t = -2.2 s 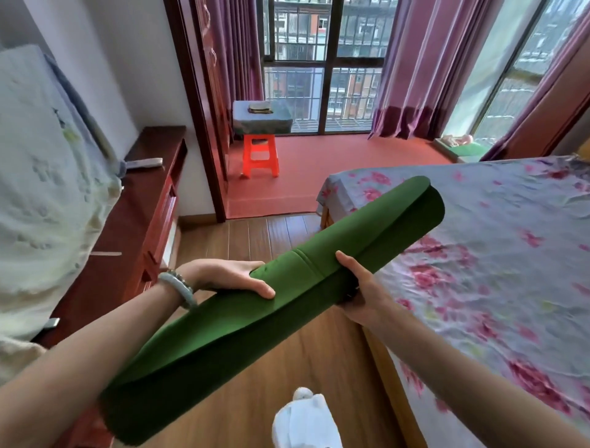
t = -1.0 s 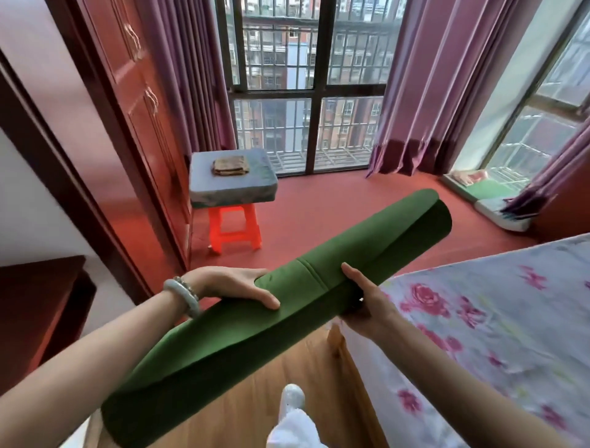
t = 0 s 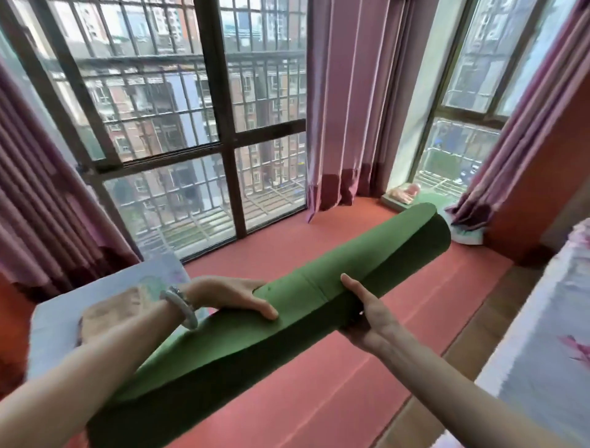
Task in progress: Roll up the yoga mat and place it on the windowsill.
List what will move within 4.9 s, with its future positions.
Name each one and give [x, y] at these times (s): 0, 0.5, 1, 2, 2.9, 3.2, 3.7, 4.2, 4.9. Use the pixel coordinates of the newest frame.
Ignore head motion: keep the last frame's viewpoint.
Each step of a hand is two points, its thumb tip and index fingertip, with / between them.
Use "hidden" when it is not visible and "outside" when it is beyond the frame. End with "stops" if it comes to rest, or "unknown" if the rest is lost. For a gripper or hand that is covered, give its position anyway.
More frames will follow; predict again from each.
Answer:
green rolled yoga mat: [293, 312] [333, 201] [358, 154] [396, 117] [434, 107] [444, 117] [447, 152] [438, 194] [442, 201]
left hand: [280, 319]/[286, 304] [326, 200]/[330, 208] [353, 154]/[354, 165] [392, 116]/[392, 124] [430, 106]/[432, 113] [437, 118]/[440, 122] [443, 151]/[439, 156] [435, 191]/[434, 194] [437, 196]/[436, 201]
right hand: [338, 279]/[334, 285] [365, 188]/[364, 198] [381, 145]/[381, 157] [412, 113]/[412, 122] [448, 104]/[447, 112] [456, 111]/[456, 118] [455, 148]/[455, 154] [447, 191]/[447, 194] [449, 194]/[451, 206]

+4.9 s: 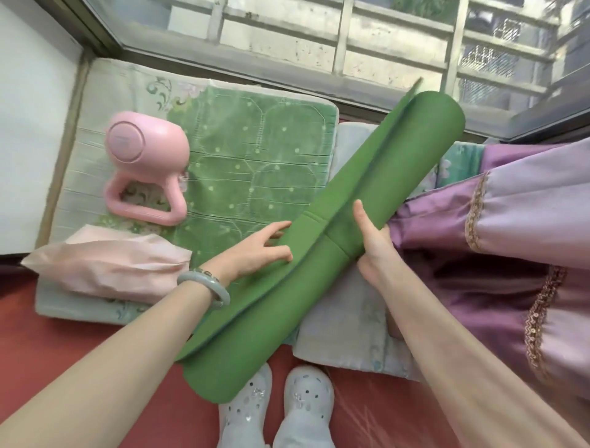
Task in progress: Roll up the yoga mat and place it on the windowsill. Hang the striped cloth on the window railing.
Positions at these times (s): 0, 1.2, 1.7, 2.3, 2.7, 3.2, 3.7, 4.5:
green rolled yoga mat: [324, 242] [327, 264] [327, 264] [327, 264] hidden hidden hidden hidden

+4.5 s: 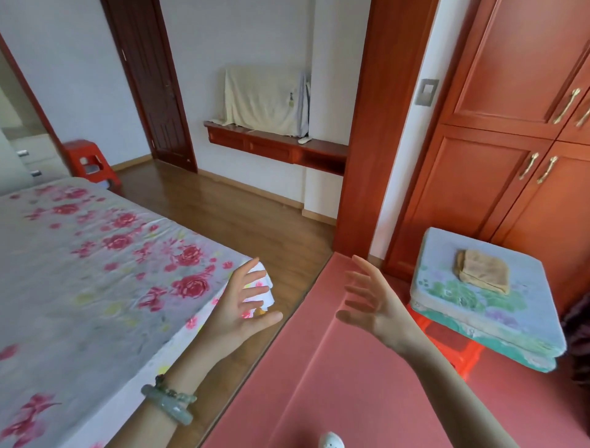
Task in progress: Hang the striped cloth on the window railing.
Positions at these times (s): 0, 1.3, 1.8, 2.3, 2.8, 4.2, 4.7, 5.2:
left hand: [282, 316]/[262, 261] [269, 144]/[256, 138] [252, 129]/[237, 124] [220, 125]/[203, 122] [180, 117]/[164, 113] [88, 114]/[78, 112] [77, 131]/[69, 133] [91, 176]/[85, 179]
right hand: [335, 318]/[350, 257] [284, 140]/[284, 125] [261, 125]/[255, 117] [226, 124]/[219, 116] [188, 115]/[183, 108] [96, 109]/[93, 107] [87, 123]/[83, 122] [101, 166]/[100, 166]

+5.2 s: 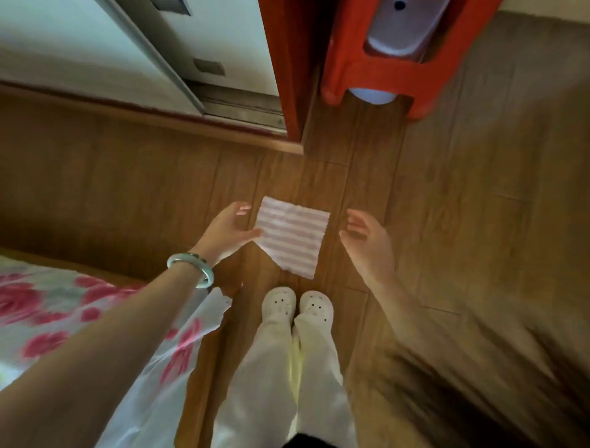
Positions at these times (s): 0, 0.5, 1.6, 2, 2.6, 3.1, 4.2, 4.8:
pink and white striped cloth: [293, 235] [292, 236] [398, 133] hidden hidden hidden hidden hidden
left hand: [263, 231]/[253, 205] [263, 209]/[264, 201] [237, 57]/[232, 26] unknown
right hand: [338, 227]/[344, 208] [326, 220]/[326, 212] outside unknown

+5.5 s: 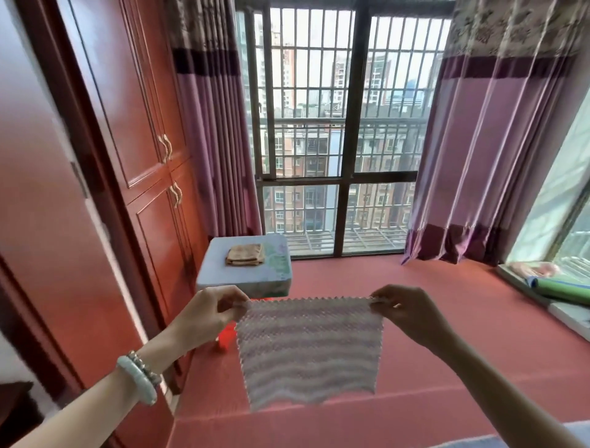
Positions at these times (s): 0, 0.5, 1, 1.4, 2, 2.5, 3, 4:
pink and white striped cloth: [311, 349] [310, 237] [329, 201] [335, 183] [329, 167] [320, 167] [311, 169] [307, 184]
left hand: [244, 315]/[250, 309] [273, 231]/[277, 225] [298, 195]/[301, 191] [309, 181]/[312, 178] [310, 166]/[312, 163] [305, 165]/[305, 164] [298, 167]/[299, 166] [294, 176]/[291, 176]
right hand: [370, 310]/[370, 301] [351, 232]/[349, 223] [355, 192]/[354, 186] [356, 179]/[355, 173] [347, 165]/[345, 160] [334, 164]/[332, 162] [323, 167]/[322, 166] [317, 176]/[316, 175]

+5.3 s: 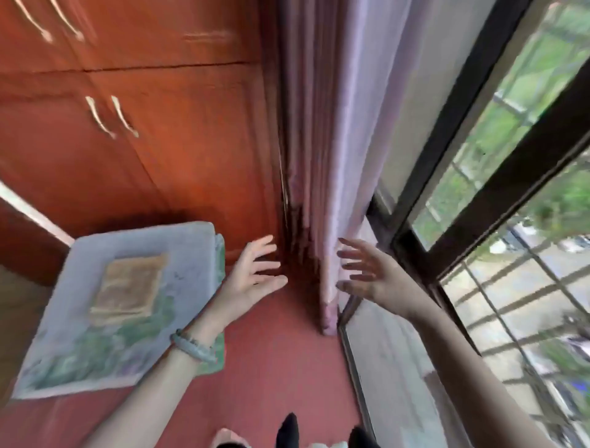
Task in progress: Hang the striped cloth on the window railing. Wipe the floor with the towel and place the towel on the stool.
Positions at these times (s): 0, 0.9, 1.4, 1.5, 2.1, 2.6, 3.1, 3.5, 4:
folded tan towel: [129, 288] [129, 288] [129, 288] [129, 288] [129, 288] [127, 288] outside outside outside
left hand: [288, 280]/[274, 238] outside outside outside [83, 292]/[79, 286] [105, 296]/[98, 296] outside outside outside
right hand: [337, 289]/[337, 242] [70, 272]/[65, 238] [31, 269]/[23, 243] [40, 271]/[37, 246] [131, 282]/[147, 266] [139, 286]/[145, 284] outside outside outside

